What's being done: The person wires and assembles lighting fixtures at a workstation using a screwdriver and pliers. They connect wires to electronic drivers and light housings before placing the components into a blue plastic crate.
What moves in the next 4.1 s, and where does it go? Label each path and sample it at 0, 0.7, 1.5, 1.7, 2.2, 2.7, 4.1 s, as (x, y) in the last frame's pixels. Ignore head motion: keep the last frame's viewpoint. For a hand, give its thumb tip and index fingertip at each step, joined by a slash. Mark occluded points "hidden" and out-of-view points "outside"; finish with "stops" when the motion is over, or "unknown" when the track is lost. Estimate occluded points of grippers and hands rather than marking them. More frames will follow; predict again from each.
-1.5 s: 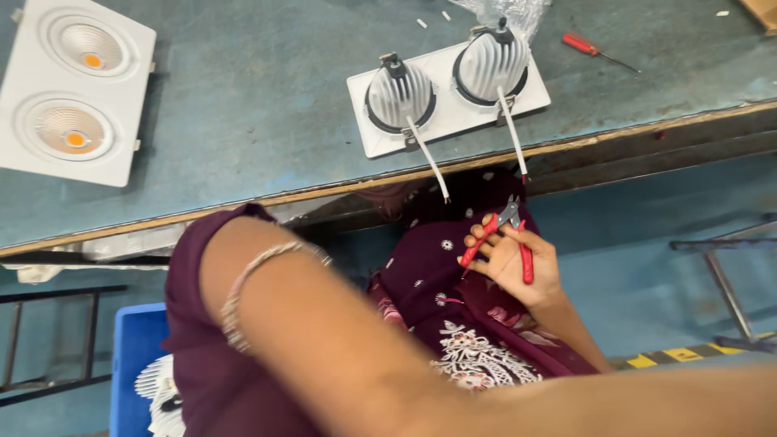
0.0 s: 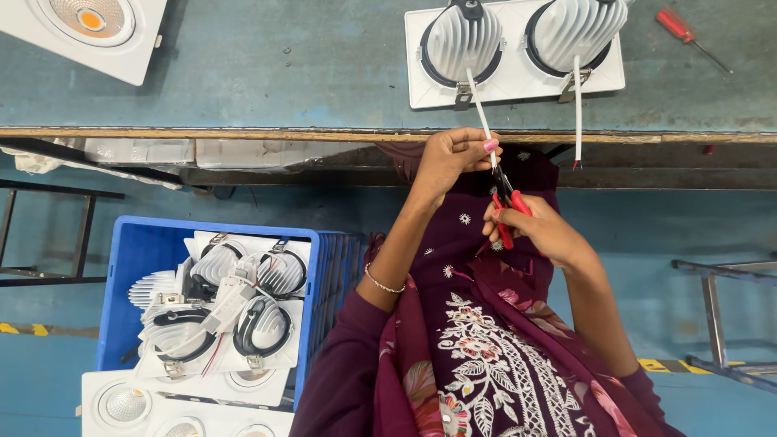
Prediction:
right hand: (497, 210)/(489, 219) (496, 201)/(491, 220) (495, 197)/(504, 220) stops

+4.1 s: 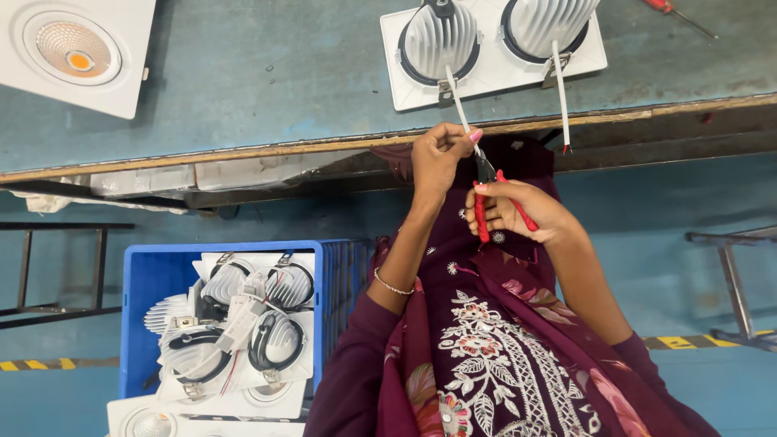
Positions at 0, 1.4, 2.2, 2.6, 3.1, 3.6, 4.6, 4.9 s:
right hand: (483, 187)/(471, 204) (478, 192)/(475, 210) (475, 195)/(474, 211) (473, 194)/(476, 212) (473, 196)/(476, 215) (476, 202)/(475, 219) (473, 189)/(473, 208) (470, 193)/(473, 211)

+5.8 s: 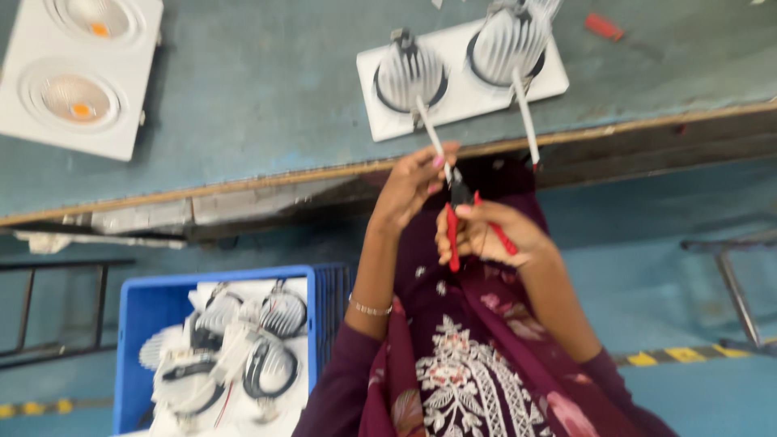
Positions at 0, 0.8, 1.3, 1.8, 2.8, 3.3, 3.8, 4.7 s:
red-handled cutting pliers: (463, 206) (484, 157) (481, 161) (479, 161) (479, 160) (492, 164) (483, 192) (482, 195)
left hand: (442, 160)/(456, 146) (446, 156)/(461, 146) (447, 159)/(463, 153) (445, 158)/(459, 152) (444, 158)/(458, 154) (445, 158)/(456, 161) (439, 162)/(452, 166) (438, 163)/(449, 167)
right hand: (462, 210)/(444, 228) (460, 174)/(459, 172) (462, 178)/(460, 179) (458, 183)/(460, 182) (460, 164)/(451, 168) (470, 177)/(475, 181) (471, 216)/(494, 210) (470, 219)/(500, 214)

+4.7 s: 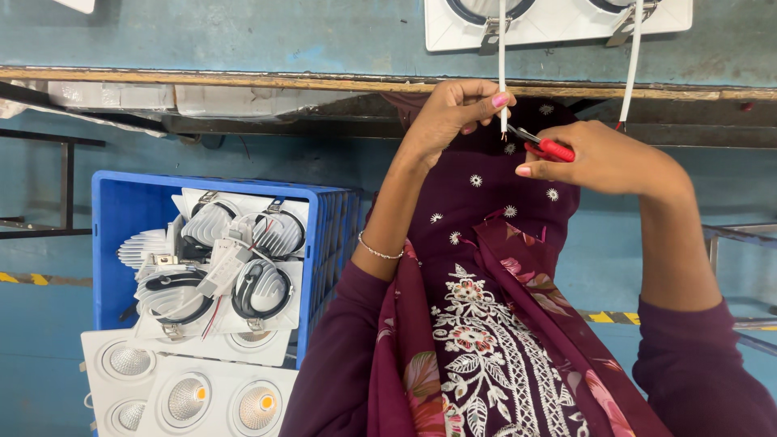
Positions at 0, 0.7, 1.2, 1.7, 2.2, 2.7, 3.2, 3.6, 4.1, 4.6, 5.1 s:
red-handled cutting pliers: (543, 146) (547, 146) (562, 117) (568, 95) (555, 104) (551, 115) (552, 116) (557, 108) (556, 103) stops
white light fixture cable: (501, 66) (504, 62) (512, 59) (523, 48) (528, 58) (536, 52) (526, 50) stops
left hand: (505, 97)/(511, 104) (512, 93)/(514, 105) (518, 92)/(521, 86) (528, 105)/(522, 94) (525, 112)/(520, 100) (530, 109)/(533, 97) (534, 112)/(540, 89) (536, 112)/(540, 101) stops
right hand: (523, 173)/(556, 171) (524, 171)/(548, 182) (531, 138)/(537, 144) (538, 118)/(526, 114) (524, 133)/(524, 124) (529, 127)/(537, 111) (537, 119)/(541, 108) (535, 114)/(535, 116) stops

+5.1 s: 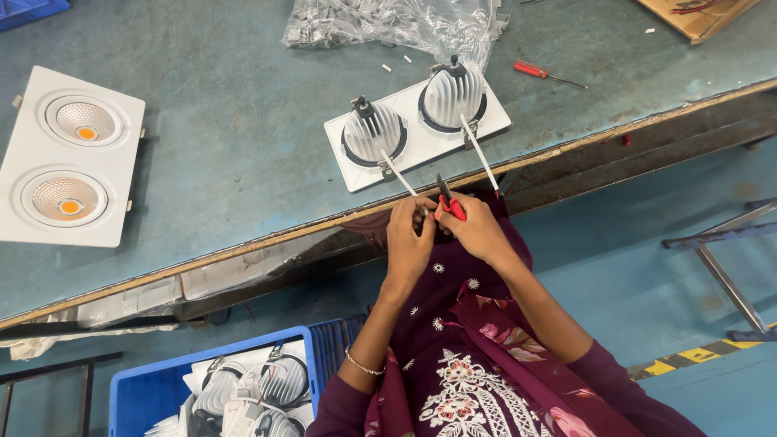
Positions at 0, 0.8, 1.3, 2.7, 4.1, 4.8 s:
red-handled cutting pliers: (449, 203) (441, 206) (457, 180) (466, 170) (462, 170) (462, 175)
white light fixture cable: (406, 182) (395, 179) (393, 172) (405, 177) (402, 176) (400, 182)
left hand: (430, 216)/(430, 206) (423, 209)/(423, 204) (436, 175)/(430, 177) (440, 173)/(428, 173) (432, 177)/(433, 190) (432, 185)/(430, 192)
right hand: (439, 215)/(441, 216) (435, 212)/(436, 202) (435, 189)/(437, 182) (442, 176)/(442, 175) (440, 178)/(440, 179) (442, 184)/(442, 186)

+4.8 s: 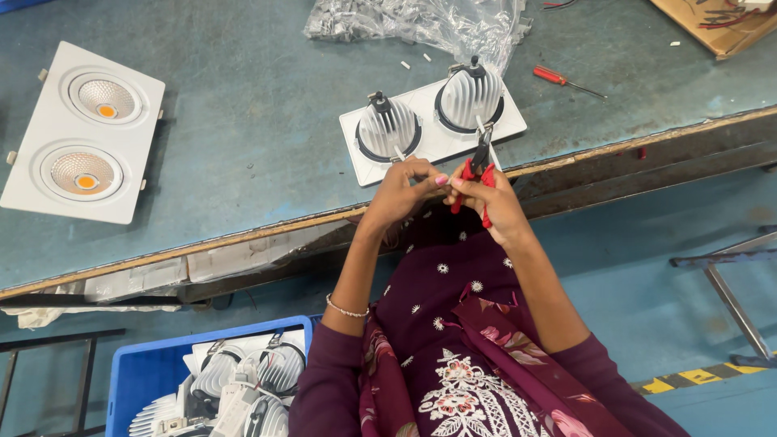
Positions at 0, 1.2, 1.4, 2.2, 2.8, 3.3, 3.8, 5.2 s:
red-handled cutting pliers: (478, 171) (468, 197) (469, 199) (465, 197) (468, 198) (467, 192) (473, 177) (520, 175)
left hand: (447, 180)/(444, 187) (440, 166)/(441, 181) (440, 165)/(442, 179) (445, 167)/(444, 180) (445, 169)/(443, 181) (437, 166)/(441, 184) (451, 178)/(427, 149) (446, 167)/(442, 162)
right hand: (457, 179)/(457, 182) (445, 204)/(456, 209) (444, 208)/(456, 207) (443, 206)/(457, 212) (445, 205)/(468, 224) (455, 195)/(450, 210) (448, 190)/(447, 181) (503, 178)/(496, 170)

